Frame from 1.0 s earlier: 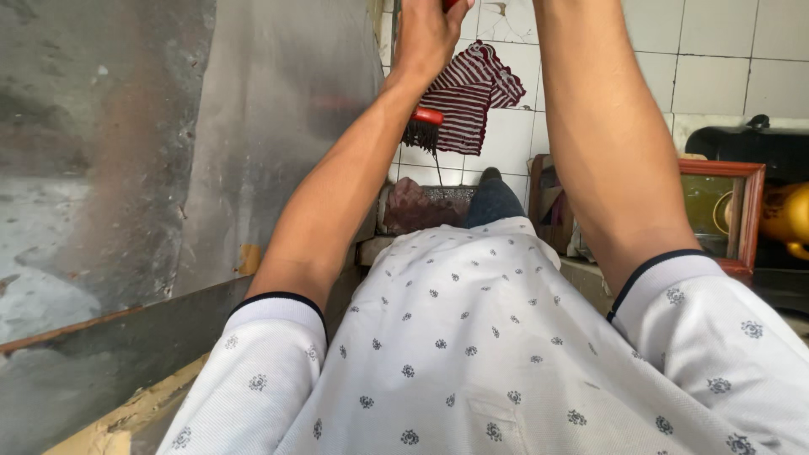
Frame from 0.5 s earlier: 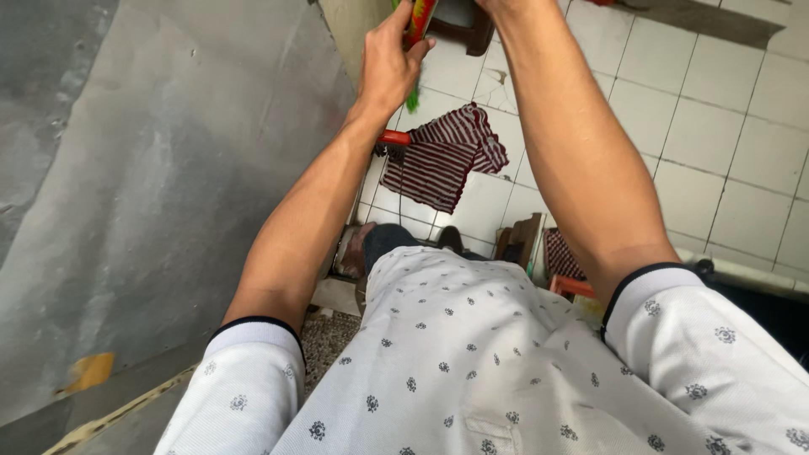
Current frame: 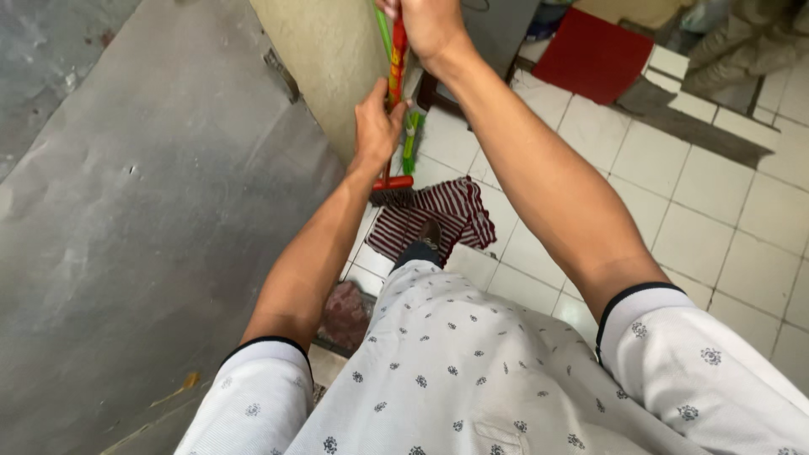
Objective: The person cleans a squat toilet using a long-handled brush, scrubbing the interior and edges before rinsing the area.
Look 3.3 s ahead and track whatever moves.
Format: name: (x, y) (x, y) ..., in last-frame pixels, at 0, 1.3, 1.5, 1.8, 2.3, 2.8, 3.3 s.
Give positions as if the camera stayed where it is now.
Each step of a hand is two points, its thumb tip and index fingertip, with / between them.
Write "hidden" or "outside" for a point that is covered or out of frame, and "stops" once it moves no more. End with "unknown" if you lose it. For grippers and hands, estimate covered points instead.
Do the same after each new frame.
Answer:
red-handled mop with dark strings: (396, 83) outside outside outside stops
left hand: (406, 101)/(392, 91) (405, 72)/(386, 82) (402, 74)/(382, 84) (401, 69)/(379, 76) (402, 43)/(368, 42) (403, 38)/(368, 38) (403, 31)/(369, 33)
right hand: outside (343, 45)/(342, 37) (354, 37)/(335, 4) (369, 26)/outside (395, 25)/outside (403, 27)/outside (407, 7)/outside

